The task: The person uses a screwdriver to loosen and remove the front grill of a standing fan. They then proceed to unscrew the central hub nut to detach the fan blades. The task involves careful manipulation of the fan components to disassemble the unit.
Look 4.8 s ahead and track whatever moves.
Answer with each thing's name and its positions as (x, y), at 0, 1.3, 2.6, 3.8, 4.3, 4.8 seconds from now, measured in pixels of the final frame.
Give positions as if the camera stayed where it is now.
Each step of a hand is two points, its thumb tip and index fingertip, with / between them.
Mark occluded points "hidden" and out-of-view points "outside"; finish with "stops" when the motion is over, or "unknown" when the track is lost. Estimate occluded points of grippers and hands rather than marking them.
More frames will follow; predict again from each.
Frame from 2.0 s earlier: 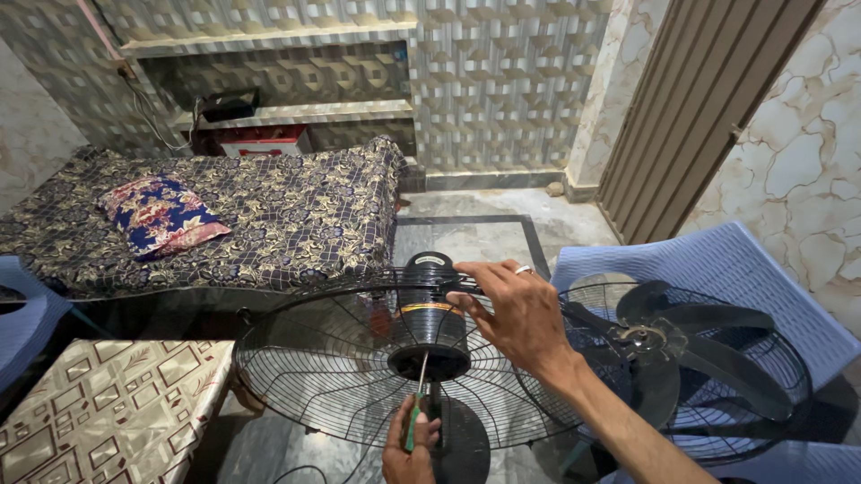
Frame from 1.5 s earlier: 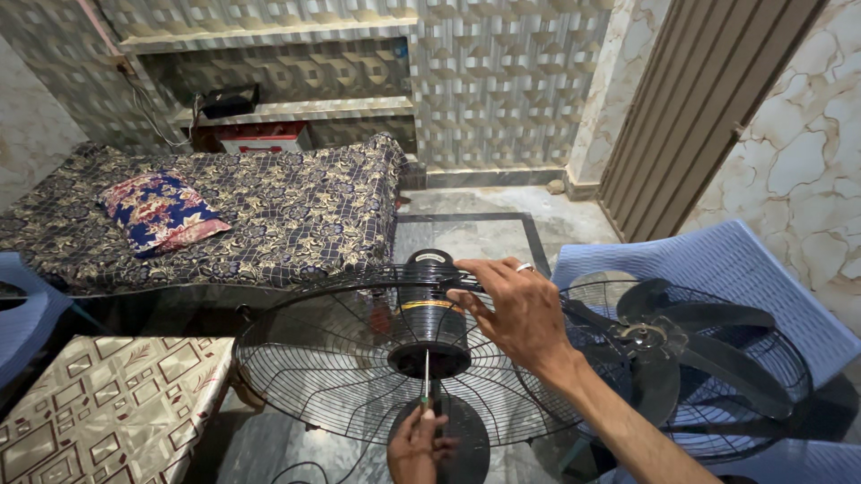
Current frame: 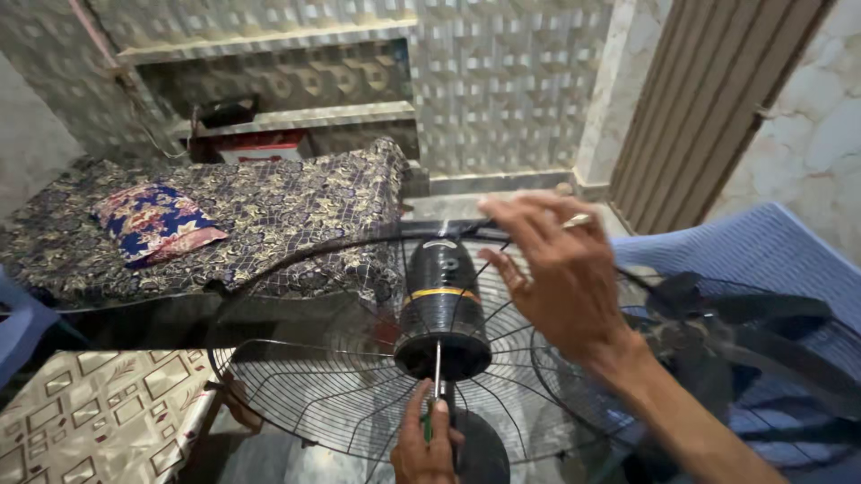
green-handled screwdriver: (435, 394) (469, 391) (462, 361) (452, 338) (449, 324) (450, 334)
round black wire fan grill with clips: (441, 350) (484, 379) (475, 336) (467, 320) (460, 304) (462, 309)
left hand: (439, 404)/(426, 394) (470, 423)/(463, 385) (470, 386)/(462, 362) (457, 354)/(446, 334) (453, 339)/(446, 331) (457, 352)/(453, 335)
right hand: (485, 258)/(490, 207) (477, 390)/(501, 340) (467, 346)/(494, 307) (449, 295)/(447, 259) (459, 302)/(453, 273) (455, 314)/(453, 276)

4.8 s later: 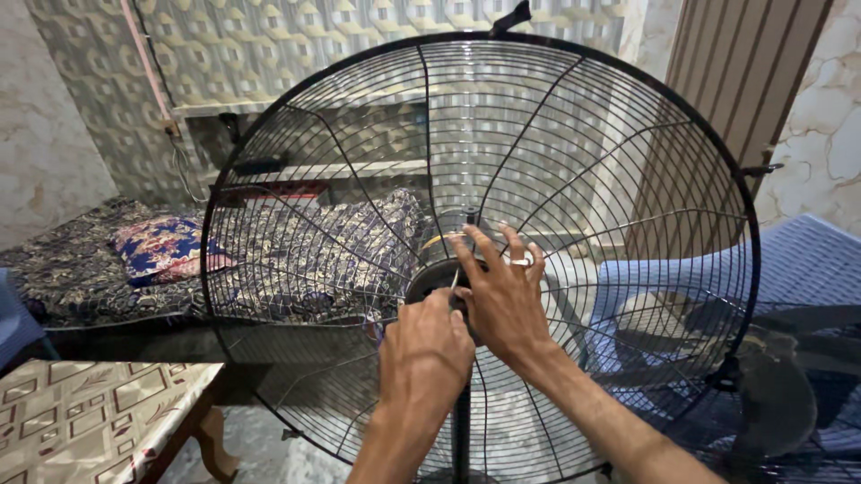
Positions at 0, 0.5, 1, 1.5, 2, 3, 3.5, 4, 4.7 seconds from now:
left hand: (458, 311)/(454, 299) (460, 314)/(449, 302) (455, 335)/(445, 314) (451, 340)/(444, 308) (456, 315)/(453, 314) (466, 314)/(459, 312) (448, 310)/(441, 314) (446, 311)/(444, 312) (461, 311)/(451, 313)

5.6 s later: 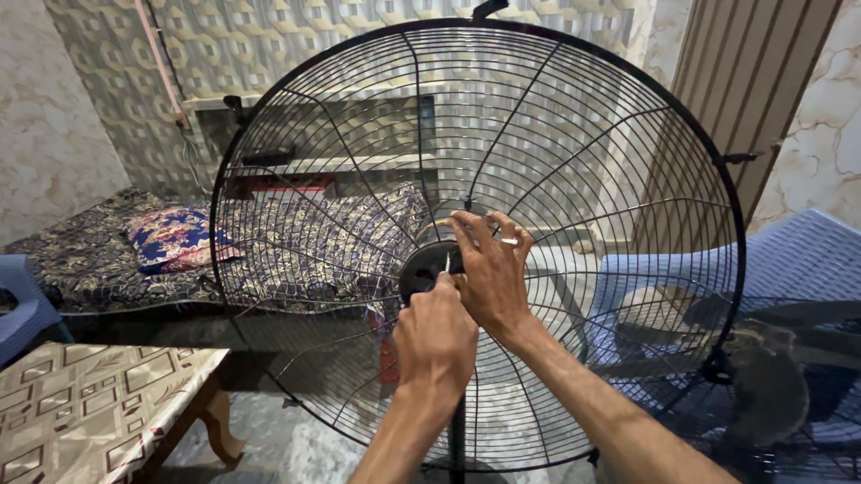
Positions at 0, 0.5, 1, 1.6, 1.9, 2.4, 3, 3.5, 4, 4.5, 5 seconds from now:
green-handled screwdriver: (447, 272) (446, 270) (446, 273) (432, 290) (409, 310) (386, 324) (389, 346) (395, 347) (396, 317) (418, 180) (417, 198)
round black wire fan grill with clips: (457, 269) (457, 270) (459, 275) (457, 278) stops
left hand: (454, 297)/(453, 294) (451, 299)/(448, 295) (455, 288)/(450, 285) (435, 303)/(431, 292) (414, 325)/(405, 312) (391, 338)/(383, 332) (390, 360)/(386, 339) (395, 367)/(392, 345) (401, 331)/(394, 336) (409, 187)/(421, 162) (409, 205)/(425, 176)
right hand: (450, 278)/(451, 220) (447, 281)/(452, 223) (454, 282)/(454, 224) (453, 289)/(454, 225) (467, 288)/(452, 226) (487, 284)/(457, 236) (496, 300)/(482, 240) (523, 294)/(510, 253) (509, 301)/(522, 264) (489, 314)/(513, 246) (487, 317)/(518, 243)

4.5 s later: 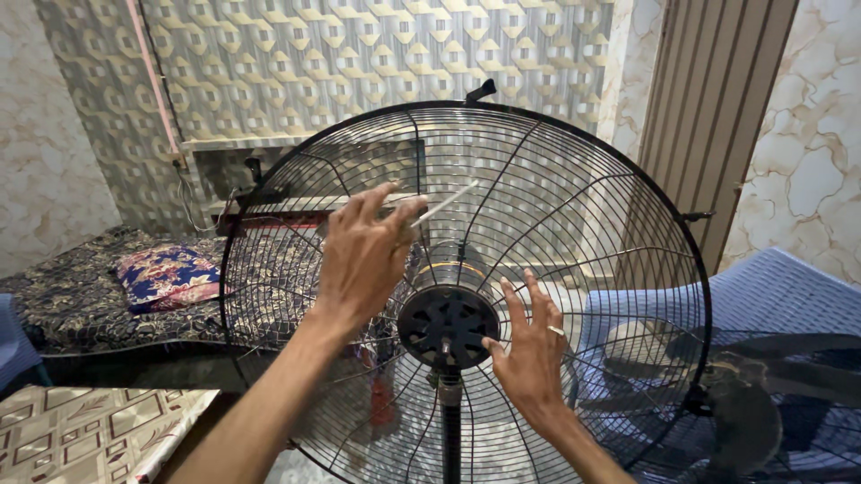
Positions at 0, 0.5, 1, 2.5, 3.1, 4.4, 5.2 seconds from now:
green-handled screwdriver: (418, 221) (416, 236) (427, 234) (450, 231) (400, 180) (315, 139) (309, 134)
black standing fan motor with yellow stripe: (448, 270) (448, 270) (449, 266) hidden (432, 275) stops
left hand: (410, 227)/(421, 205) (408, 242)/(423, 215) (425, 246)/(428, 217) (430, 247)/(426, 232) (390, 188)/(391, 163) (322, 167)/(293, 203) (321, 163)/(288, 198)
right hand: (484, 345)/(505, 280) (482, 348)/(510, 277) (483, 347)/(511, 275) (489, 343)/(513, 264) (481, 315)/(510, 267) (415, 334)/(473, 276) (622, 333)/(627, 336)

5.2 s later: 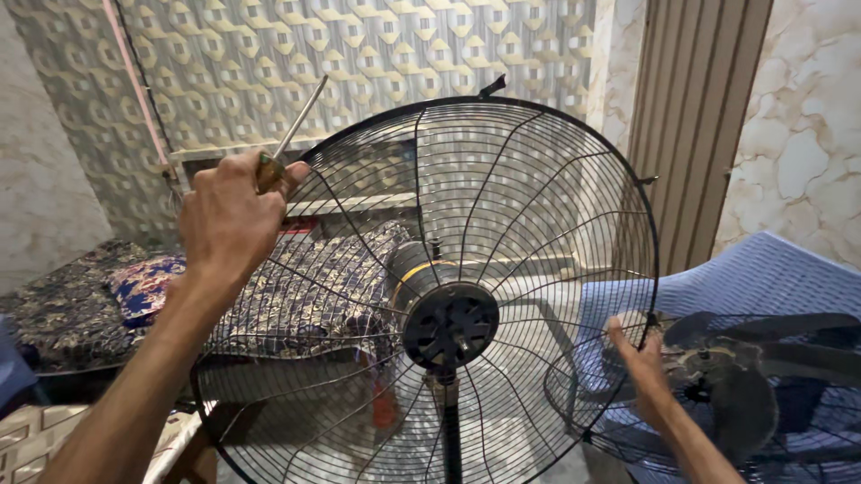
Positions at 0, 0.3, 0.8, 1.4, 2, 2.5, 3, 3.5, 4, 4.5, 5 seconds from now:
green-handled screwdriver: (285, 142) (280, 136) (287, 127) (261, 114) (271, 141) (314, 154) (235, 146) (351, 52) (404, 86) (400, 84) (394, 80)
round black wire fan grill with clips: (451, 317) (448, 315) (451, 314) (437, 315) (442, 326) (442, 326) (451, 321) (444, 322) (447, 331) (445, 339) (449, 345)
black standing fan motor with yellow stripe: (421, 273) (419, 272) (420, 273) (412, 273) (403, 287) (388, 299) (400, 293) (387, 305) (387, 305) (391, 314) (394, 323)
left hand: (299, 171)/(267, 209) (302, 165)/(271, 198) (280, 165)/(276, 157) (260, 144)/(262, 165) (258, 184)/(271, 187) (295, 217)/(294, 196) (252, 217)/(235, 192) (359, 104)/(379, 96) (397, 132)/(405, 136) (400, 125)/(394, 139) (404, 125)/(396, 147)
right hand: (615, 327)/(620, 330) (582, 352)/(637, 338) (576, 367)/(643, 349) (566, 374)/(632, 354) (567, 350)/(605, 339) (547, 323)/(592, 319) (510, 312)/(534, 298) (396, 234)/(443, 177) (412, 162)/(455, 102) (389, 148)/(407, 120) (394, 147)/(411, 126)

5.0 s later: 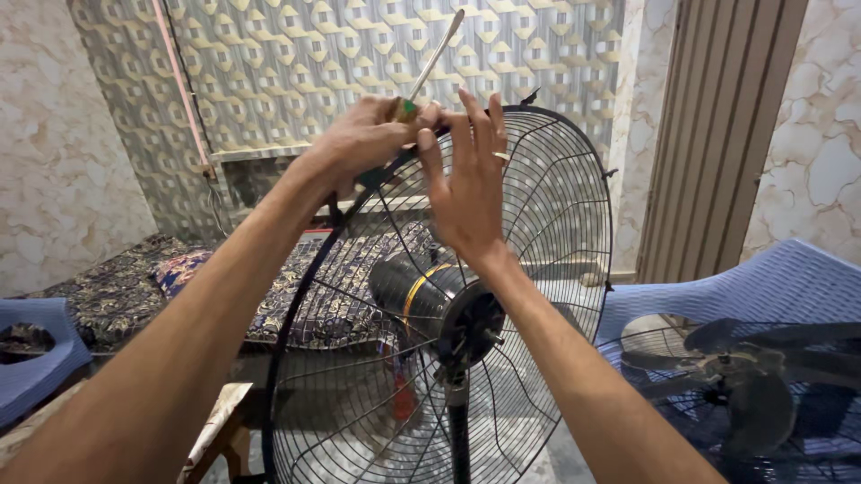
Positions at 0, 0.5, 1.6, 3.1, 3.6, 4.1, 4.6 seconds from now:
green-handled screwdriver: (422, 78) (454, 77) (489, 82) (514, 106) (509, 113) (498, 136) (536, 133)
round black wire fan grill with clips: (467, 317) (474, 320) (474, 314) (507, 311) (514, 312) (514, 312) (548, 309)
black standing fan motor with yellow stripe: (417, 294) (417, 305) (418, 320) (372, 318) stops
left hand: (430, 118)/(422, 139) (457, 123)/(458, 129) (497, 123)/(480, 128) (525, 157)/(526, 154) (524, 159)/(527, 163) (525, 166)/(526, 144) (556, 158)/(518, 141)
right hand: (422, 136)/(437, 118) (457, 125)/(457, 117) (516, 114)/(495, 105) (524, 127)/(501, 109) (520, 119)/(525, 98) (521, 129)/(542, 115) (541, 132)/(542, 110)

